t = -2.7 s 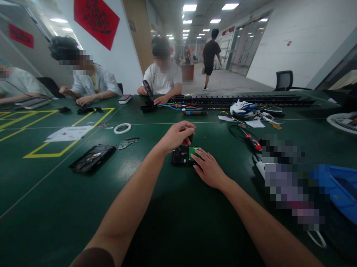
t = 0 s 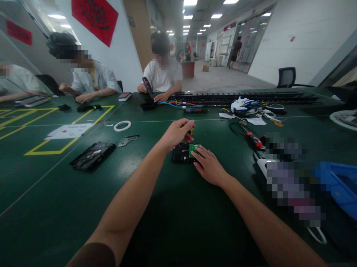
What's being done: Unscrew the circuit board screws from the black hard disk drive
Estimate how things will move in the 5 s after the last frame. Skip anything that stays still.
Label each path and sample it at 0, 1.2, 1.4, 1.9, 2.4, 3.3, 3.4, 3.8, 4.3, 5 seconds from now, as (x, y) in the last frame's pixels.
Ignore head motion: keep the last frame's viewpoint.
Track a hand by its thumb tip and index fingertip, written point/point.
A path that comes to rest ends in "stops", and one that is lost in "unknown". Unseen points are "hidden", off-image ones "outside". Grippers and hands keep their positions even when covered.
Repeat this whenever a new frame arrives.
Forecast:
left hand: (193, 122)/(195, 127) (199, 127)/(192, 130) (198, 127)/(191, 130) (195, 124)/(197, 132) (196, 125)/(196, 129) (201, 129)/(192, 130) (201, 129)/(192, 130) (199, 125)/(196, 133) (194, 124)/(195, 132) (199, 127)/(196, 133)

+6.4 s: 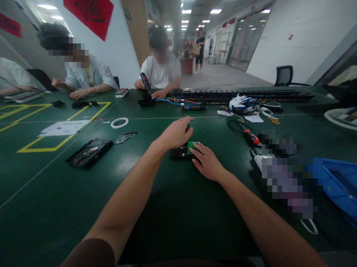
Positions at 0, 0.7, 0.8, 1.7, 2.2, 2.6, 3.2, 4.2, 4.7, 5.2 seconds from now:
left hand: (191, 128)/(196, 120) (197, 131)/(196, 121) (197, 131)/(196, 120) (197, 130)/(197, 122) (196, 129)/(198, 121) (194, 129)/(200, 116) (197, 130)/(199, 120) (193, 131)/(202, 116) (196, 132)/(200, 119) (193, 130)/(203, 117)

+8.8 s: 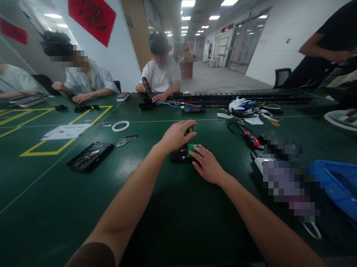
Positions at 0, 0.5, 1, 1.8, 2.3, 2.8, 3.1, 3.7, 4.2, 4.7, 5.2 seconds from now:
left hand: (195, 133)/(197, 124) (194, 133)/(199, 121) (192, 133)/(199, 117) (196, 133)/(197, 123) (192, 131)/(197, 117) (196, 132)/(199, 122) (193, 132)/(198, 120) (196, 132)/(199, 122) (194, 132)/(196, 125) (193, 131)/(198, 119) (193, 130)/(199, 119)

